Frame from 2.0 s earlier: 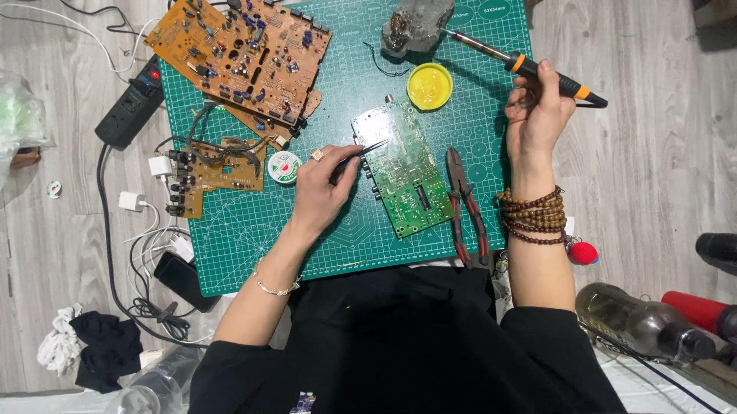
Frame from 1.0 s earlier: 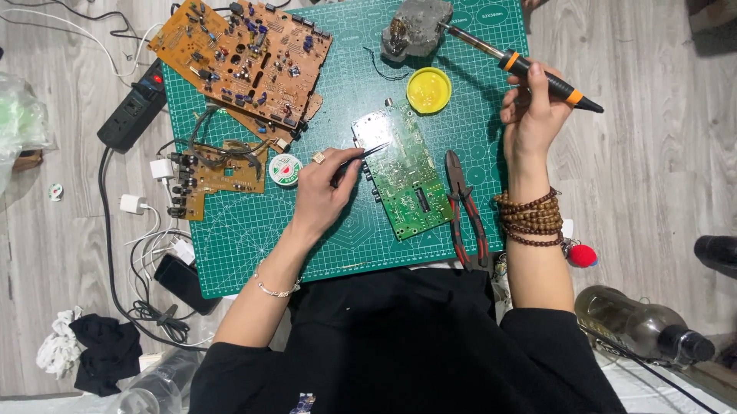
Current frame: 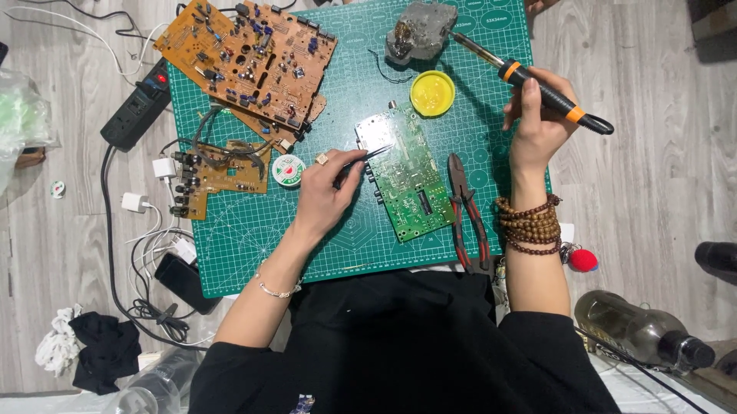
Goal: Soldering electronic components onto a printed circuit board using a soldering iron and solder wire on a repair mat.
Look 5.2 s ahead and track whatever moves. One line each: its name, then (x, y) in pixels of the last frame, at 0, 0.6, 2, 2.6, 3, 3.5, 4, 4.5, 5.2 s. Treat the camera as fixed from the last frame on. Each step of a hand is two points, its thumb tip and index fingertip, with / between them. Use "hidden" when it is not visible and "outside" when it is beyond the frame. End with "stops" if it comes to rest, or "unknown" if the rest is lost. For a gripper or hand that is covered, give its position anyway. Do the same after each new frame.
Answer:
black and orange soldering iron: (518, 76) (517, 75) (517, 127) (500, 108) (501, 119) (506, 118) (509, 113) (495, 133) (492, 136)
black tweezers: (359, 160) (359, 160) (348, 175) (312, 154) (274, 145) hidden hidden hidden hidden
solder wire spool with green and white label: (288, 170) (288, 170) (288, 170) (288, 170) (288, 170) (288, 170) (324, 191) (348, 174) (351, 173)
left hand: (360, 167)/(365, 154) (361, 167)/(365, 153) (353, 170)/(356, 173) (309, 148)/(313, 144) (272, 138)/(278, 135) (271, 157)/(272, 154) (325, 202)/(311, 169) (352, 187)/(339, 152) (354, 184)/(343, 152)
right hand: (529, 81)/(531, 71) (526, 81)/(529, 71) (559, 114)/(535, 118) (522, 106)/(524, 110) (528, 111)/(525, 120) (538, 110)/(529, 114) (541, 108)/(530, 108) (526, 118)/(509, 122) (523, 119)/(507, 126)

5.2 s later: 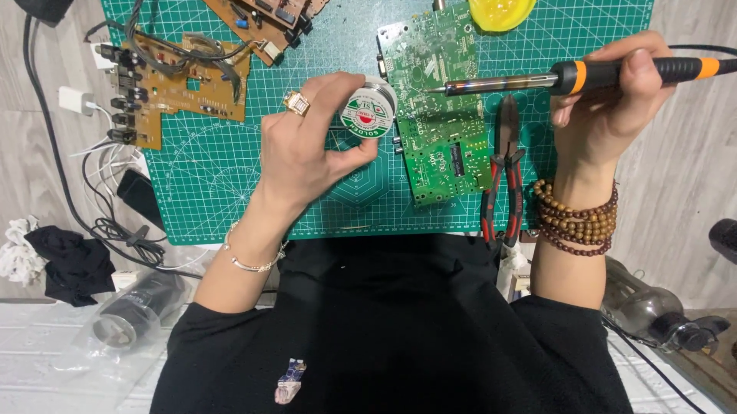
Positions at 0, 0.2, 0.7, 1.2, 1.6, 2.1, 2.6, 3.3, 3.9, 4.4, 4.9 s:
black and orange soldering iron: (578, 77) (578, 78) (578, 78) (579, 79) (579, 78) (580, 79) (582, 80) (581, 80) (578, 79) (578, 76) (560, 77)
solder wire spool with green and white label: (367, 110) (368, 110) (368, 110) (370, 111) (371, 111) (371, 112) (372, 113) (373, 115) (374, 115) (363, 107) (325, 93)
left hand: (369, 122)/(361, 78) (370, 123)/(359, 78) (371, 124)/(362, 77) (370, 123)/(364, 79) (372, 124)/(364, 80) (372, 124)/(365, 81) (371, 125)/(364, 82) (372, 127)/(365, 82) (381, 129)/(368, 84) (364, 118)/(355, 76) (329, 109)/(305, 70)
right hand: (638, 60)/(605, 65) (638, 59)/(600, 65) (640, 60)/(602, 65) (639, 61)/(600, 67) (640, 61)/(601, 65) (642, 63)/(601, 67) (642, 63)/(603, 67) (642, 63)/(603, 69) (637, 60)/(596, 67) (638, 57)/(598, 64) (615, 55)/(588, 64)

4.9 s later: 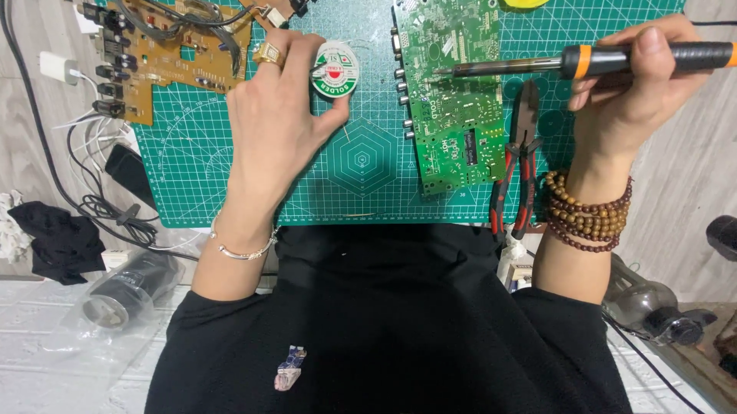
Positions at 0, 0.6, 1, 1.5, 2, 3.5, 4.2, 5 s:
black and orange soldering iron: (587, 61) (593, 64) (600, 58) (618, 57) (622, 56) (629, 50) (623, 50) (620, 49)
black tweezers: hidden hidden (349, 81) hidden hidden (354, 88) (361, 91) (361, 100)
solder wire spool with green and white label: (333, 69) (335, 70) (335, 70) (335, 70) (335, 70) (338, 99) (344, 104) hidden
left hand: (336, 86)/(313, 41) (329, 66)/(348, 44) (383, 91)/(380, 62) (370, 59)/(352, 45) (350, 84)/(327, 30) (342, 102)/(346, 80) (352, 91)/(351, 84) (358, 94)/(355, 82)
right hand: (652, 39)/(618, 48) (666, 41)/(628, 48) (675, 46)/(624, 42) (689, 51)/(641, 45) (700, 43)/(649, 45) (701, 45)/(653, 40) (702, 39)/(647, 37) (698, 34)/(656, 38)

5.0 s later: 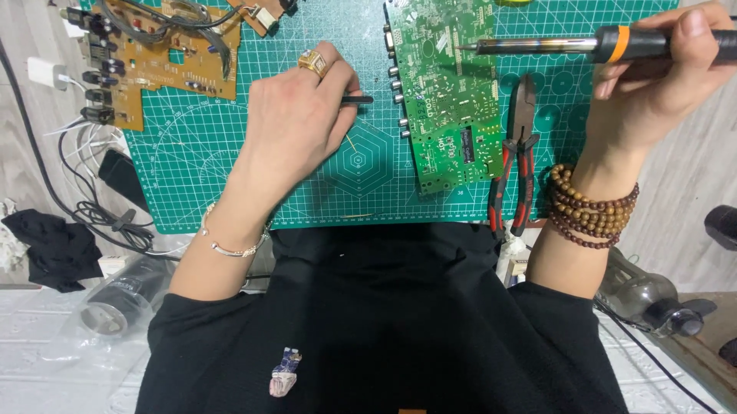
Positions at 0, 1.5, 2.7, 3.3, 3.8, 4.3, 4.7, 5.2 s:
black and orange soldering iron: (620, 44) (613, 44) (556, 54) stops
black tweezers: (354, 100) (344, 82) (358, 89) stops
left hand: (350, 94)/(346, 82) (346, 107)/(333, 75) (360, 86)/(365, 77) (363, 90)/(368, 77) stops
right hand: (700, 29)/(656, 32) (690, 24)/(645, 31) (603, 26)/(578, 36) (605, 23)/(580, 34) stops

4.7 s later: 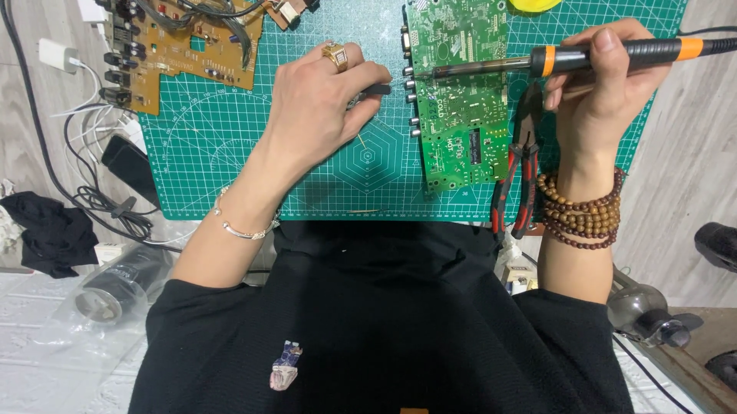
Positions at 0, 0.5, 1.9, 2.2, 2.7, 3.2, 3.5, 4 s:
black and orange soldering iron: (558, 60) (557, 61) (562, 60) (558, 62) (553, 46) (556, 53) stops
black tweezers: (373, 90) (374, 90) (377, 93) (375, 94) (361, 85) (358, 89) (337, 57) (365, 93)
left hand: (377, 94)/(383, 78) (377, 93)/(383, 79) (381, 88)/(386, 76) (381, 87)/(386, 78) (362, 92)/(371, 72) (378, 93)/(369, 67) (336, 72)/(359, 52) (374, 94)/(376, 87)
right hand: (607, 36)/(586, 46) (604, 37)/(583, 45) (610, 35)/(594, 44) (603, 35)/(592, 47) (586, 22)/(570, 33) (585, 29)/(570, 39) stops

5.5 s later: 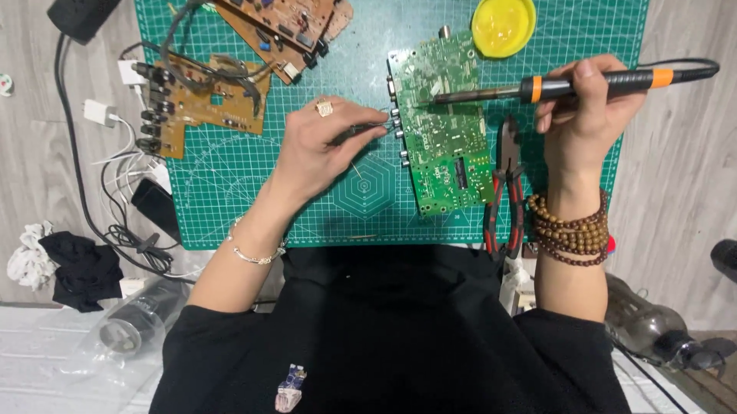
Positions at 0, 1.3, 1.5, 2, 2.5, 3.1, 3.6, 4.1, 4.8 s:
black and orange soldering iron: (553, 87) (547, 89) (545, 88) (547, 89) (545, 90) (546, 92) (552, 87) (552, 95) (541, 104)
right hand: (587, 65)/(573, 77) (588, 69)/(570, 78) (588, 67)/(574, 72) (578, 65)/(572, 75) (570, 66)/(563, 77) (574, 68)/(566, 79) (583, 66)/(572, 79) (589, 68)/(579, 80) (581, 81)/(566, 92)

